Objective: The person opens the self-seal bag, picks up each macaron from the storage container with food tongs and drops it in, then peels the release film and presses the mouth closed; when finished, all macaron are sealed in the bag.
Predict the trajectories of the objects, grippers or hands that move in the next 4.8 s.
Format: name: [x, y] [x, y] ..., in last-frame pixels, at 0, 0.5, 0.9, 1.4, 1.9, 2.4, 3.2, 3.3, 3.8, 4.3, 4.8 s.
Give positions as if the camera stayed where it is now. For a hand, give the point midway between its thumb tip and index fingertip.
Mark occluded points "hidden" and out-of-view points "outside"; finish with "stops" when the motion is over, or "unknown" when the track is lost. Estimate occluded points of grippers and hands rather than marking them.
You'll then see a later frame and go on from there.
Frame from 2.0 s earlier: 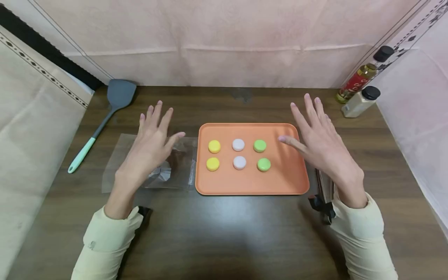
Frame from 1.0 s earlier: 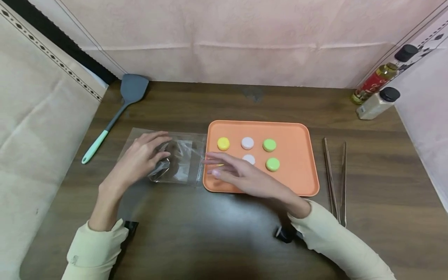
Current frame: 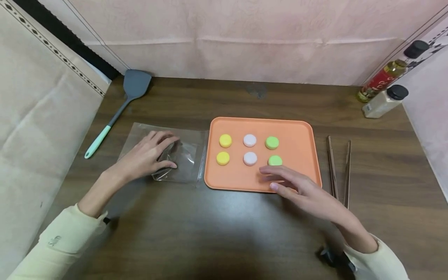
metal food tongs: [340, 177] [340, 177] [340, 177] [340, 177] [331, 167] [339, 156] [305, 149] [304, 148] [298, 150] [297, 149] [282, 142]
green macaron: [272, 142] [272, 142] [272, 142] [272, 142] [272, 142] [272, 142] [272, 142] [272, 142] [272, 142] [272, 140] [256, 137]
left hand: [177, 152] [173, 148] [171, 149] [166, 145] [160, 139] [155, 137] stops
right hand: [264, 179] [267, 180] [311, 166] [335, 171] [338, 187] [355, 182] [317, 170] [315, 169] [309, 173] [310, 168] [299, 165]

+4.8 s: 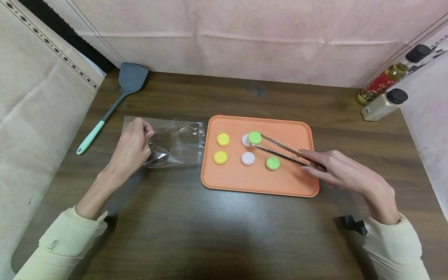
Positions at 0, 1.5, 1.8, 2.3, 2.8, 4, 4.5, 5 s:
metal food tongs: [288, 152] [220, 152] [204, 152] [184, 152] [172, 150] [162, 148] [165, 150] [200, 150]
green macaron: [255, 138] [186, 147] [171, 149] [152, 152] hidden hidden hidden hidden
left hand: [149, 133] [149, 134] [148, 133] [148, 134] [149, 134] [154, 137] [157, 141] [152, 141]
right hand: [297, 166] [232, 159] [216, 158] [195, 155] [180, 151] [167, 156] [173, 152] [217, 156]

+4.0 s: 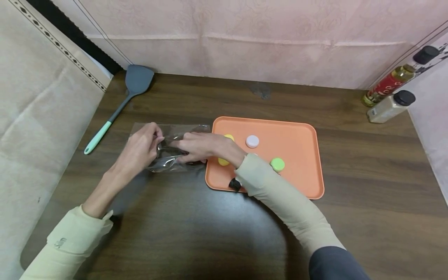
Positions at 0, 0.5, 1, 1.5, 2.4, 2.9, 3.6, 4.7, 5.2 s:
metal food tongs: [168, 149] [172, 150] [207, 150] [299, 167] [311, 178] [298, 172] [267, 160] [215, 153] [197, 148]
green macaron: [278, 164] [278, 164] [278, 164] [278, 164] [278, 163] [264, 160] [233, 152] [183, 146] [167, 141]
right hand: [173, 156] [179, 153] [222, 157] [308, 178] [317, 186] [309, 179] [276, 170] [223, 162] [204, 154]

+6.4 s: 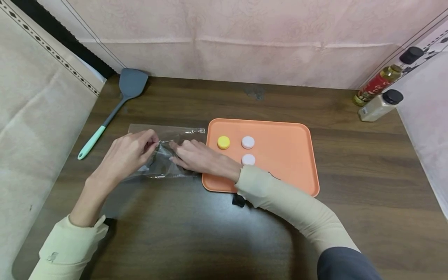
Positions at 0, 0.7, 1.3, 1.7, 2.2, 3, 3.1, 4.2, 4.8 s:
metal food tongs: [166, 150] [163, 150] [184, 153] [217, 157] [268, 161] [281, 171] [281, 171] [256, 163] [231, 160]
pale lavender macaron: [249, 159] [249, 159] [249, 159] [249, 159] [249, 159] [249, 159] [249, 160] [223, 154] [200, 153]
right hand: [169, 153] [169, 157] [189, 160] [226, 170] [276, 174] [288, 180] [289, 181] [265, 171] [241, 170]

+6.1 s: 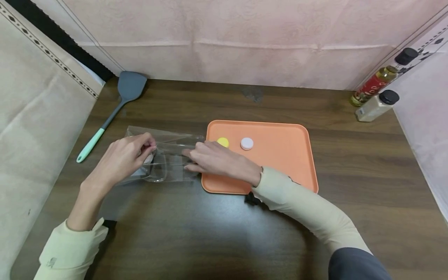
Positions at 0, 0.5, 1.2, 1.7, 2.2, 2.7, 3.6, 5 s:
metal food tongs: [174, 158] [172, 157] [210, 158] [262, 148] [276, 145] [278, 147] [228, 157] [186, 151]
pale lavender macaron: [246, 144] [246, 144] [246, 144] [246, 144] [246, 144] [247, 143] [198, 155] [157, 145]
right hand: [187, 165] [181, 164] [226, 167] [271, 155] [283, 154] [286, 154] [240, 164] [191, 155]

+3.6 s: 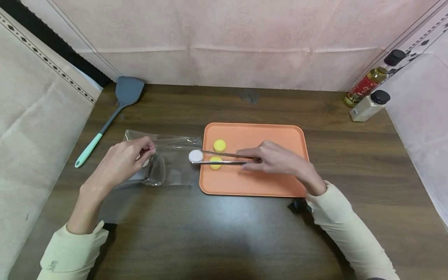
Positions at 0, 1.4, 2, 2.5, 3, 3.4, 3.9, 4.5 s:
metal food tongs: [226, 159] [184, 153] [173, 152] [183, 155] [218, 160] [245, 164] stops
pale lavender macaron: [196, 156] [156, 148] hidden hidden hidden hidden hidden hidden
right hand: [237, 165] [189, 157] [184, 159] [194, 160] [231, 169] [253, 170] stops

